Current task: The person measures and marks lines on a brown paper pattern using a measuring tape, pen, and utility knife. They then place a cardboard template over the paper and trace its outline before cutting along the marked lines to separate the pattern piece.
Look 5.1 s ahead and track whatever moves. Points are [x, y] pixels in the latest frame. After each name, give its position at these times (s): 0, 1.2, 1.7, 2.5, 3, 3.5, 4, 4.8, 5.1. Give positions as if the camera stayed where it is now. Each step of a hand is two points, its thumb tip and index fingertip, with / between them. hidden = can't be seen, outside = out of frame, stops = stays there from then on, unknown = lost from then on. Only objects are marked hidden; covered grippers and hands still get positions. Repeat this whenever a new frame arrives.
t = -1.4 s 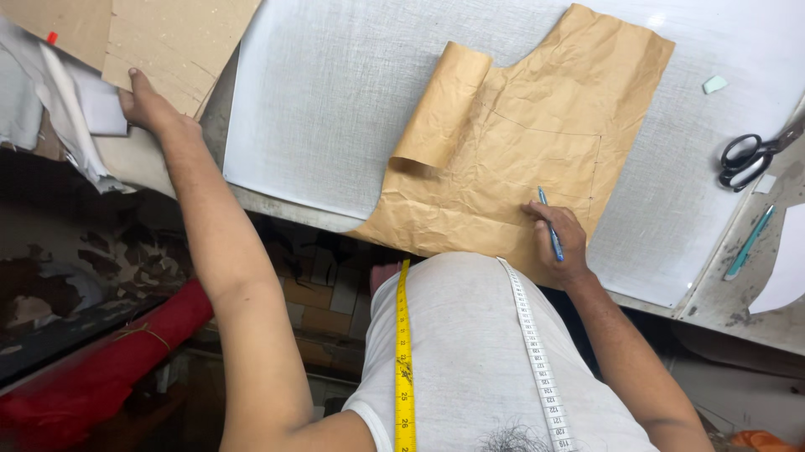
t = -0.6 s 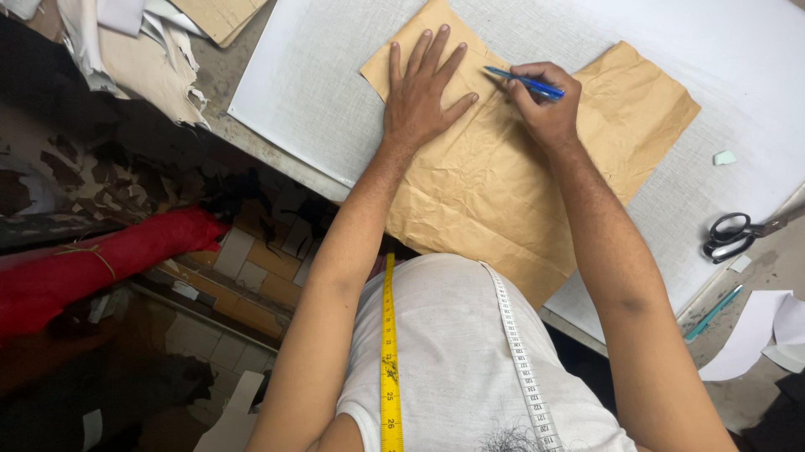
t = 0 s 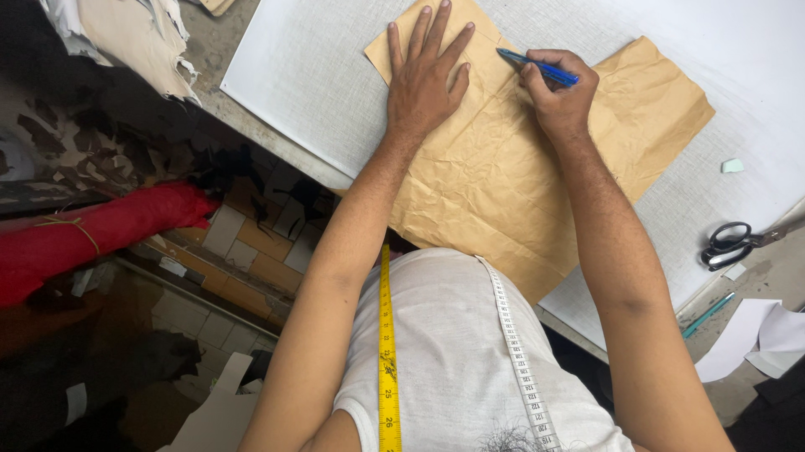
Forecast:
blue ballpoint pen: [538, 68] [545, 151] [556, 169] [569, 161] [555, 263] [556, 265] [560, 274] [551, 292] [573, 280]
yellow and white measuring tape: [387, 352] [387, 352] [387, 352] [387, 352] [387, 352] [387, 352] [390, 329] [488, 316] [490, 335]
left hand: [466, 66]/[469, 26] [466, 61]/[457, 44] [465, 60]/[456, 48] [467, 64]/[469, 25] [466, 71]/[472, 31] [473, 92]/[467, 41] [449, 227]/[449, 219] [535, 260]/[524, 244] [528, 332]/[526, 312]
right hand: [530, 64]/[530, 55] [539, 155]/[534, 149] [552, 176]/[546, 173] [560, 165]/[557, 164] [544, 251]/[546, 242] [550, 254]/[555, 243] [550, 262]/[558, 249] [541, 277]/[530, 261] [554, 269]/[551, 251]

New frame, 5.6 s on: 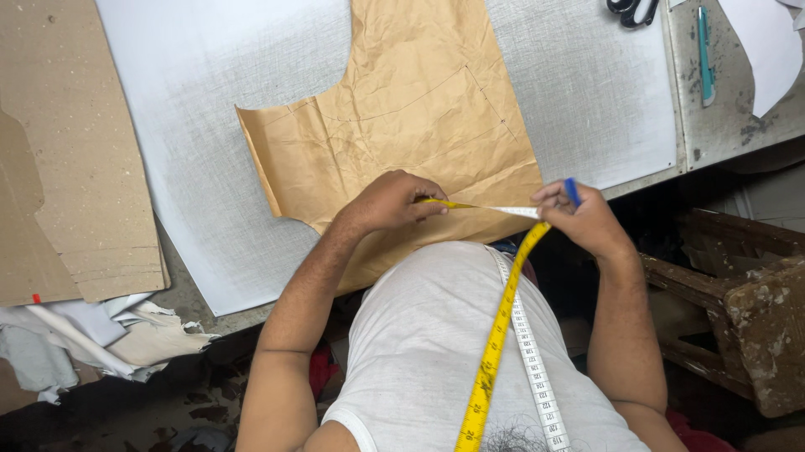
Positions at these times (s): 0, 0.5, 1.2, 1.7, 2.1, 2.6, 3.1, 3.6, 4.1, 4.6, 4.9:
blue ballpoint pen: [572, 193] [519, 161] [520, 163] [524, 163] [521, 154] [519, 160] [590, 133] [513, 83] [511, 82] [524, 123] [478, 168]
yellow and white measuring tape: [516, 270] [528, 257] [523, 253] [533, 249] [523, 242] [519, 238] [523, 251] [519, 249] [518, 251] [514, 266] [500, 269]
left hand: [443, 213]/[444, 206] [458, 104]/[464, 84] [468, 151]/[479, 116] [474, 160]/[494, 133] [470, 156]/[483, 127] [464, 157]/[480, 125] [465, 158]/[483, 124] [464, 154]/[482, 123] [469, 155]/[484, 124] [404, 182]/[411, 156] [397, 177]/[411, 156]
right hand: [538, 210]/[533, 200] [498, 163]/[491, 173] [492, 172]/[509, 156] [503, 169]/[499, 182] [499, 160]/[497, 175] [496, 162]/[496, 179] [589, 107]/[557, 121] [495, 91]/[492, 83] [495, 85]/[494, 83] [502, 116]/[506, 109] [460, 158]/[449, 151]

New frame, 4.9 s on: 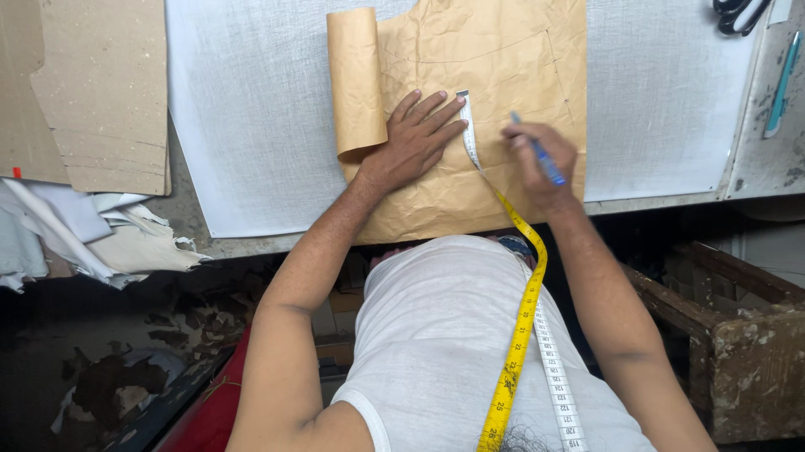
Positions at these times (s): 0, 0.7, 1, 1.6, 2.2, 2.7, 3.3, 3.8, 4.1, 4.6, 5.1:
blue ballpoint pen: [538, 151] [490, 177] [492, 178] [516, 110] [516, 52] [514, 44] outside outside outside [456, 4] [422, 0]
yellow and white measuring tape: [541, 261] [518, 280] [516, 275] [515, 257] [514, 224] [498, 171] [535, 165] [539, 165] [541, 160] stops
left hand: [444, 145]/[465, 124] [461, 145]/[457, 124] [467, 150]/[461, 122] [468, 146]/[462, 118] [474, 136]/[466, 94] [487, 112]/[484, 70] [420, 83]/[361, 55] [431, 81]/[358, 52] [431, 76]/[359, 49] [432, 76]/[357, 49] [436, 81]/[360, 52]
right hand: [521, 136]/[512, 127] [464, 172]/[476, 156] [467, 171]/[476, 156] [495, 104]/[493, 92] [488, 58]/[490, 62] [517, 43]/[518, 40] [470, 18]/[463, 8] [411, 17]/[402, 14] [424, 16]/[418, 18] [460, 19]/[452, 25] [420, 18]/[414, 20]

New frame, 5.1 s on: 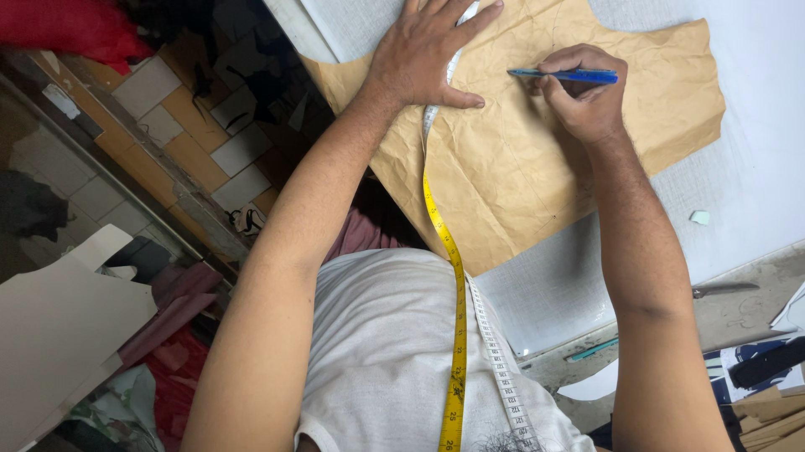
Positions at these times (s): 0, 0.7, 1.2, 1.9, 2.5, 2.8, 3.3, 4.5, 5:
blue ballpoint pen: [565, 75] [556, 100] [560, 127] [513, 217] [495, 238] [493, 240] [504, 239] [548, 161] [547, 159]
yellow and white measuring tape: [449, 242] [446, 241] [447, 242] [448, 251] [415, 243] [413, 232] [434, 238] [433, 223] [435, 224]
left hand: [479, 109]/[496, 1] [477, 105]/[492, 5] [479, 107]/[493, 9] [503, 96]/[514, 43] [473, 139]/[517, 119] [485, 126]/[505, 119] [496, 138]/[527, 131] [493, 115]/[519, 118] [494, 119]/[521, 121]
right hand: [546, 77]/[545, 71] [540, 103]/[537, 99] [544, 134]/[540, 129] [509, 219]/[522, 206] [492, 240]/[506, 234] [492, 240]/[503, 238] [513, 238]/[522, 231] [561, 150]/[569, 143] [561, 149]/[568, 141]

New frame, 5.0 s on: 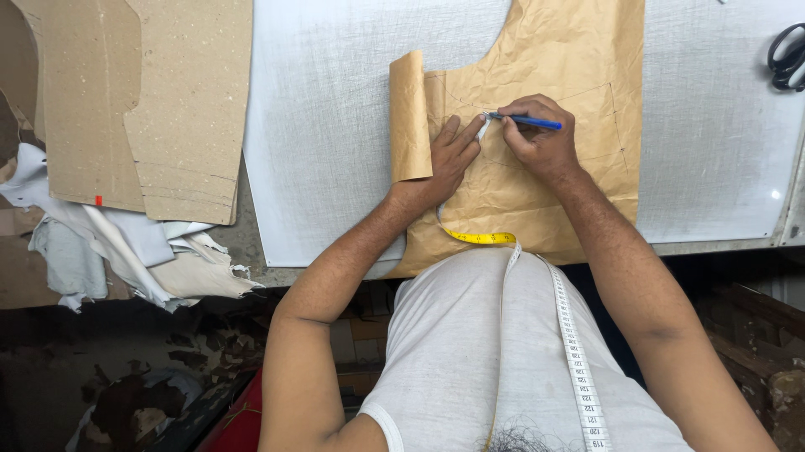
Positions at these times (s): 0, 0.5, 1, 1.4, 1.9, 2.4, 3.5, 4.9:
blue ballpoint pen: [526, 121] [531, 117] [660, 179] [629, 180] [595, 174] [618, 172] outside outside
teal utility knife: outside outside outside outside outside outside outside [489, 170]
left hand: [461, 163]/[473, 143] [458, 165]/[472, 140] [462, 167]/[458, 148] [448, 166]/[436, 144] [439, 169]/[425, 148] [436, 172]/[424, 153] [431, 174]/[417, 148] [418, 169]/[387, 130]
right hand: [507, 120]/[502, 113] [515, 116]/[511, 111] [640, 176]/[670, 147] [608, 180]/[605, 180] [565, 176]/[570, 163] [608, 173]/[605, 165] outside [505, 167]/[496, 150]

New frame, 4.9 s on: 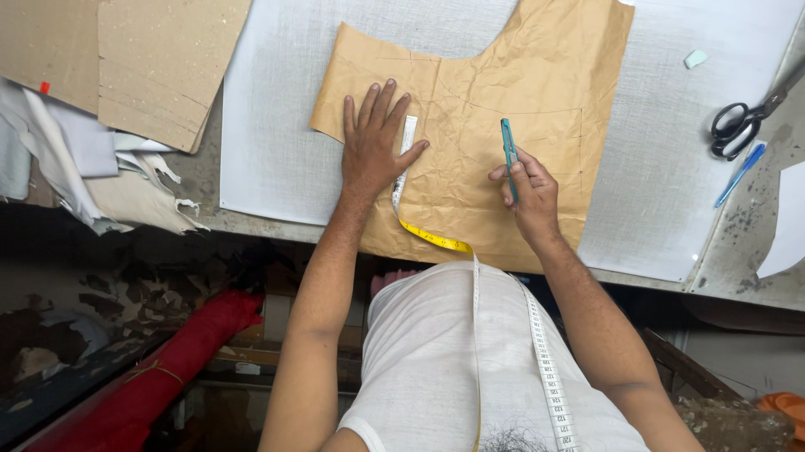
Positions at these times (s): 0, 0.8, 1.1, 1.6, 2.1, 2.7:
teal utility knife: [511, 159] [485, 155] [427, 84] [408, 72] [410, 100] [407, 106]
left hand: [426, 146]/[407, 97] [419, 129]/[397, 78] [412, 120]/[389, 55] [405, 126]/[390, 49] [403, 125]/[388, 49] [396, 131]/[400, 68]
right hand: [515, 164]/[508, 146] [485, 148]/[482, 133] [434, 100]/[437, 70] [412, 86]/[411, 65] [414, 112]/[412, 96] [416, 118]/[412, 100]

